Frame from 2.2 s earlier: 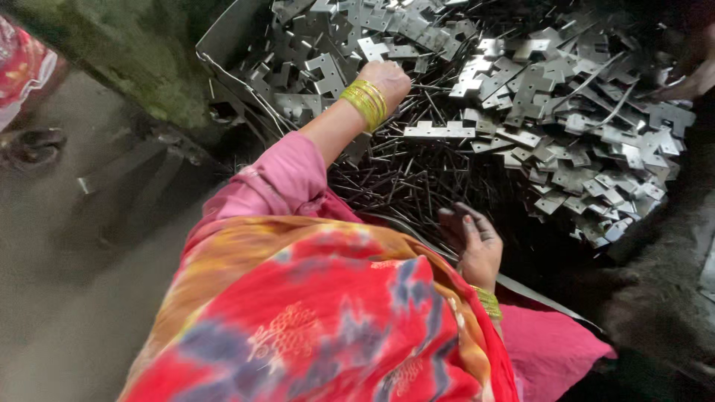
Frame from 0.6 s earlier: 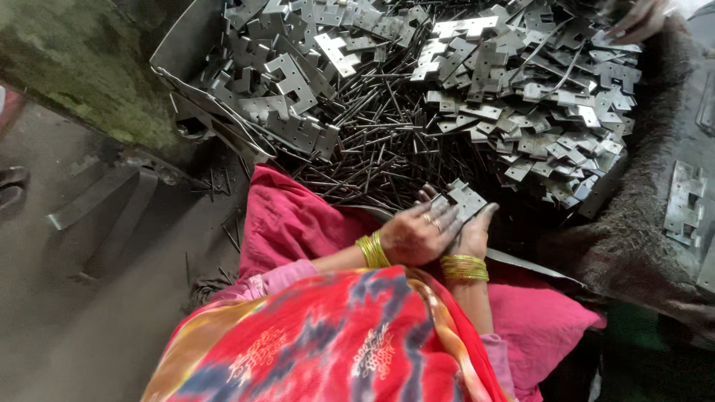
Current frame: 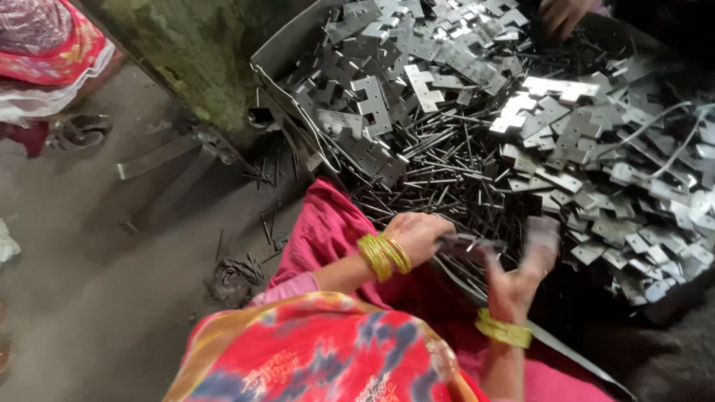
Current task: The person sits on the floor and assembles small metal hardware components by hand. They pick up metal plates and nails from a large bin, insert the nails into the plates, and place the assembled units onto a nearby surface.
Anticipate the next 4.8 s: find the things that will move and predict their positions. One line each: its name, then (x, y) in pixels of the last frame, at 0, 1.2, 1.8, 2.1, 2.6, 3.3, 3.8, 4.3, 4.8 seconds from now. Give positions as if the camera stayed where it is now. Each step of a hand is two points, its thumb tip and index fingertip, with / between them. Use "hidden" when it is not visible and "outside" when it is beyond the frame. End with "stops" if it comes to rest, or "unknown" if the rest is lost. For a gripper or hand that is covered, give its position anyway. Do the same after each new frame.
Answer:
notched steel hinge plate: (469, 245) outside hidden hidden hidden hidden hidden hidden hidden
notched steel hinge plate: (467, 241) outside hidden hidden hidden hidden hidden hidden hidden
notched steel hinge plate: hidden (470, 199) (439, 197) stops
notched steel hinge plate: hidden (474, 201) (541, 217) (500, 209) (497, 210) (567, 298) (482, 256) (503, 250) (517, 283)
notched steel hinge plate: hidden hidden hidden hidden hidden (479, 151) (483, 223) (500, 244) (520, 280)
notched steel hinge plate: hidden hidden hidden hidden hidden (484, 160) (462, 172) stops
notched steel hinge plate: hidden hidden hidden hidden hidden hidden (387, 116) (387, 116) (372, 109)
thin steel nail: hidden hidden hidden hidden hidden (547, 278) (477, 251) (500, 240) hidden
left hand: (444, 247)/(452, 241) (469, 170)/(470, 161) (462, 278)/(464, 270) (429, 244)/(435, 242) (503, 174)/(502, 169) (471, 165)/(467, 147) (459, 227)/(469, 214) (473, 258)/(478, 248) (380, 132)/(380, 126)
right hand: (481, 249)/(513, 227) outside (525, 212)/(522, 204) (502, 201)/(501, 207) (503, 214)/(502, 214) (598, 285)/(578, 269) (502, 240)/(492, 228) (514, 248)/(532, 233) (518, 289)/(528, 276)

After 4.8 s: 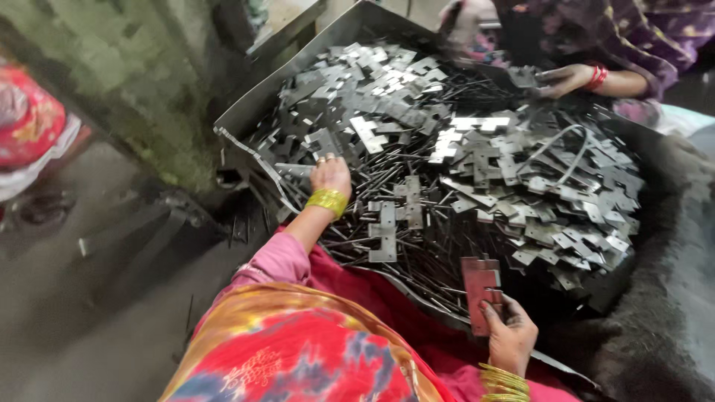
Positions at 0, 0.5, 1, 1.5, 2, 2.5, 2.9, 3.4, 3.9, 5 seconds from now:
notched steel hinge plate: (481, 296) (471, 282) (706, 319) hidden hidden hidden hidden hidden hidden hidden
notched steel hinge plate: (484, 293) (475, 281) (711, 322) hidden hidden hidden hidden hidden hidden hidden
notched steel hinge plate: (411, 202) (411, 202) (411, 202) (411, 202) (411, 202) (419, 193) (434, 222) (436, 239) (451, 277) (701, 301)
notched steel hinge plate: (325, 147) (380, 145) (532, 278) (500, 257) (472, 216) (540, 325) (480, 285) (475, 291) (457, 269) (701, 294)
thin steel nail: hidden hidden hidden hidden (443, 222) (453, 263) (459, 290) (460, 293) (454, 265) hidden
left hand: (342, 169)/(341, 165) (371, 159)/(366, 155) (444, 285)/(459, 277) (444, 310)/(460, 294) (394, 239)/(399, 232) (421, 189)/(413, 177) (414, 228)/(426, 220) (423, 257)/(415, 241) (441, 283)/(439, 270) (374, 223)/(359, 197)
right hand: (483, 301)/(490, 288) (483, 298)/(493, 285) (696, 325)/outside (489, 250)/(477, 241) (472, 240)/(474, 239) (552, 316)/(538, 307) (475, 278)/(469, 265) (468, 282)/(472, 272) (463, 275)/(458, 268) (691, 306)/outside

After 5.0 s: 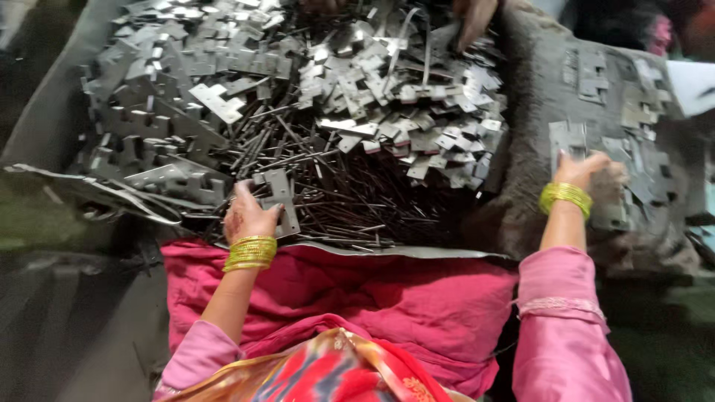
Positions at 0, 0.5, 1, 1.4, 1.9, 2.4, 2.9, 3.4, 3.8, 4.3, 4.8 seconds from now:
notched steel hinge plate: (279, 202) (290, 257) (315, 171) (448, 237) (400, 251) (327, 276) (299, 268) (415, 204) (583, 151) hidden hidden
notched steel hinge plate: (346, 127) (346, 127) (346, 127) (351, 128) (325, 154) (370, 229) (362, 224) (425, 196) (583, 148) hidden hidden
notched steel hinge plate: hidden hidden hidden hidden (312, 188) (292, 180) (292, 180) (292, 180) (292, 180) (310, 167) (321, 160)
notched steel hinge plate: hidden hidden hidden hidden hidden hidden hidden hidden (209, 181) (353, 170) (397, 185)
notched steel hinge plate: hidden hidden hidden hidden hidden hidden hidden hidden (213, 193) (337, 190) (355, 212)
thin steel nail: hidden hidden hidden hidden (396, 242) (355, 255) (365, 216) hidden hidden hidden hidden
left hand: (277, 205)/(248, 186) (348, 225)/(335, 210) (286, 216)/(287, 210) (351, 143)/(352, 121) (306, 152)/(302, 152) (386, 204)/(389, 191) (348, 241)/(346, 233) (220, 178)/(210, 177) (203, 144)/(194, 144) (347, 154)/(350, 154) (325, 164)/(313, 154)
right hand: (567, 150)/(600, 152) (364, 206)/(350, 202) (337, 158)/(342, 169) (476, 215)/(477, 211) (406, 226)/(401, 215) (400, 201)/(368, 194) (369, 212)/(380, 192) (427, 204)/(434, 194) (582, 157)/(625, 156) (345, 203)/(357, 170) (386, 182)/(399, 188)

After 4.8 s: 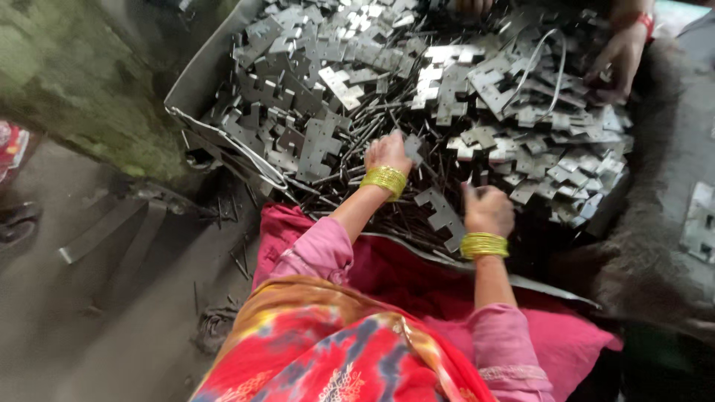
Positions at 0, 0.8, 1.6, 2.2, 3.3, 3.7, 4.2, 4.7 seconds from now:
notched steel hinge plate: (411, 150) (375, 149) (465, 216) (460, 257) hidden hidden hidden hidden
notched steel hinge plate: (478, 192) (480, 208) (476, 209) (457, 259) hidden hidden hidden hidden
notched steel hinge plate: (441, 218) (441, 218) (441, 218) (441, 218) (460, 232) (420, 157) (562, 260) (469, 229)
notched steel hinge plate: hidden hidden hidden hidden hidden hidden (465, 130) (436, 161)
thin steel nail: hidden hidden hidden hidden hidden hidden (540, 255) (453, 228)
left hand: (409, 155)/(401, 143) (368, 149)/(364, 112) (453, 228)/(449, 204) (447, 230)/(449, 217) (399, 212)/(412, 194) (368, 194)/(369, 176) (442, 136)/(443, 127) (424, 168)/(424, 156)
right hand: (468, 186)/(478, 196) (485, 190)/(487, 181) (471, 202)/(466, 195) (471, 264)/(472, 247) (480, 217)/(450, 204) (430, 163)/(431, 166) (571, 240)/(559, 236) (459, 217)/(459, 205)

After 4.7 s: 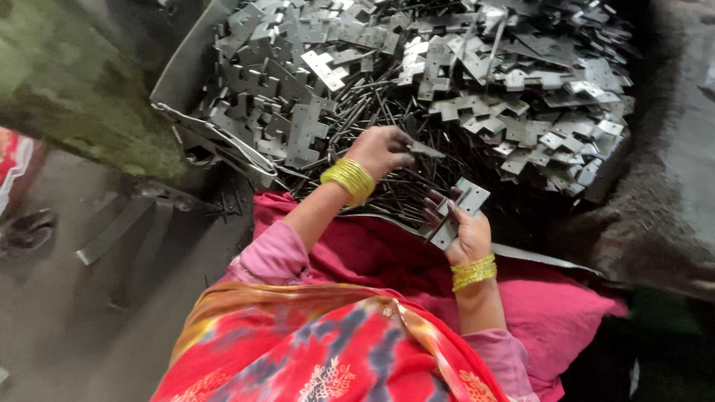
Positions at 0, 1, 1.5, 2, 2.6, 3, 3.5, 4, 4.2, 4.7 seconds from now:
notched steel hinge plate: (457, 213) (416, 214) (554, 196) (547, 184) hidden hidden hidden hidden hidden hidden
notched steel hinge plate: (422, 148) (420, 209) (556, 196) (553, 186) hidden hidden hidden hidden hidden hidden
notched steel hinge plate: hidden hidden (300, 74) (365, 124) (409, 142) (566, 202) (445, 204) (420, 196) (404, 212) (633, 192)
notched steel hinge plate: hidden hidden hidden hidden hidden (422, 83) (423, 168) (419, 190) (405, 208) (637, 190)
thin steel nail: (447, 216) (419, 207) hidden hidden hidden hidden hidden hidden hidden hidden
thin steel nail: hidden hidden hidden hidden hidden hidden (436, 201) (419, 184) hidden hidden
left hand: (411, 156)/(410, 144) (408, 218)/(410, 209) (314, 90)/(314, 91) (374, 124)/(365, 121) (367, 160)/(368, 166) (434, 106)/(433, 105) (408, 158)/(408, 150) (401, 202)/(402, 193) (391, 192)/(396, 183) (340, 84)/(346, 76)
right hand: (452, 204)/(452, 192) (426, 209)/(434, 190) (558, 211)/(577, 209) (517, 184)/(571, 152) (407, 145)/(412, 151) (548, 195)/(553, 196) (460, 182)/(442, 180) (432, 182)/(452, 159) (416, 221)/(417, 208) (637, 203)/(650, 209)

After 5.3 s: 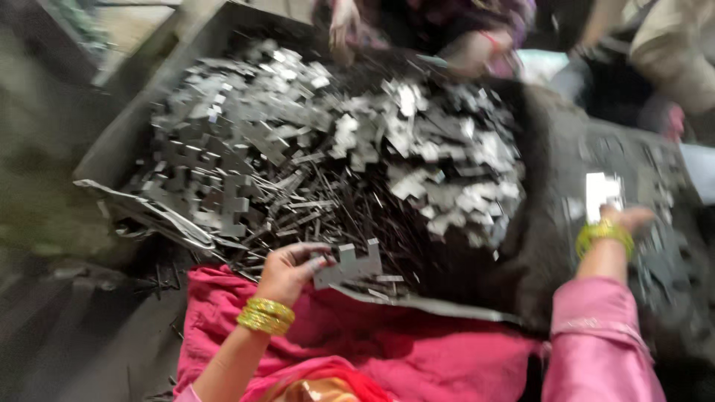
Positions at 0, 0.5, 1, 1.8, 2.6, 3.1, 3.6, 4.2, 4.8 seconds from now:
notched steel hinge plate: (349, 265) (409, 274) (375, 181) (438, 268) (408, 257) (386, 254) (396, 274) (576, 226) hidden
notched steel hinge plate: hidden hidden hidden (378, 174) (397, 250) (383, 251) (398, 272) (578, 225) hidden
notched steel hinge plate: hidden hidden hidden hidden hidden hidden hidden (306, 205) (370, 210)
thin steel nail: hidden hidden hidden (429, 266) (398, 255) (376, 247) hidden hidden hidden
left hand: (321, 259)/(327, 248) (378, 282)/(383, 272) (305, 269)/(309, 264) (392, 181)/(384, 178) (402, 242)/(405, 227) (374, 271)/(372, 263) (269, 194)/(250, 189) (295, 201)/(289, 186) (308, 244)/(307, 237)
right hand: (602, 204)/(650, 212) (433, 270)/(412, 256) (378, 180)/(379, 184) (444, 256)/(440, 246) (426, 241)/(404, 229) (391, 244)/(392, 233) (405, 281)/(406, 267) (543, 217)/(546, 216) (366, 207)/(367, 202)

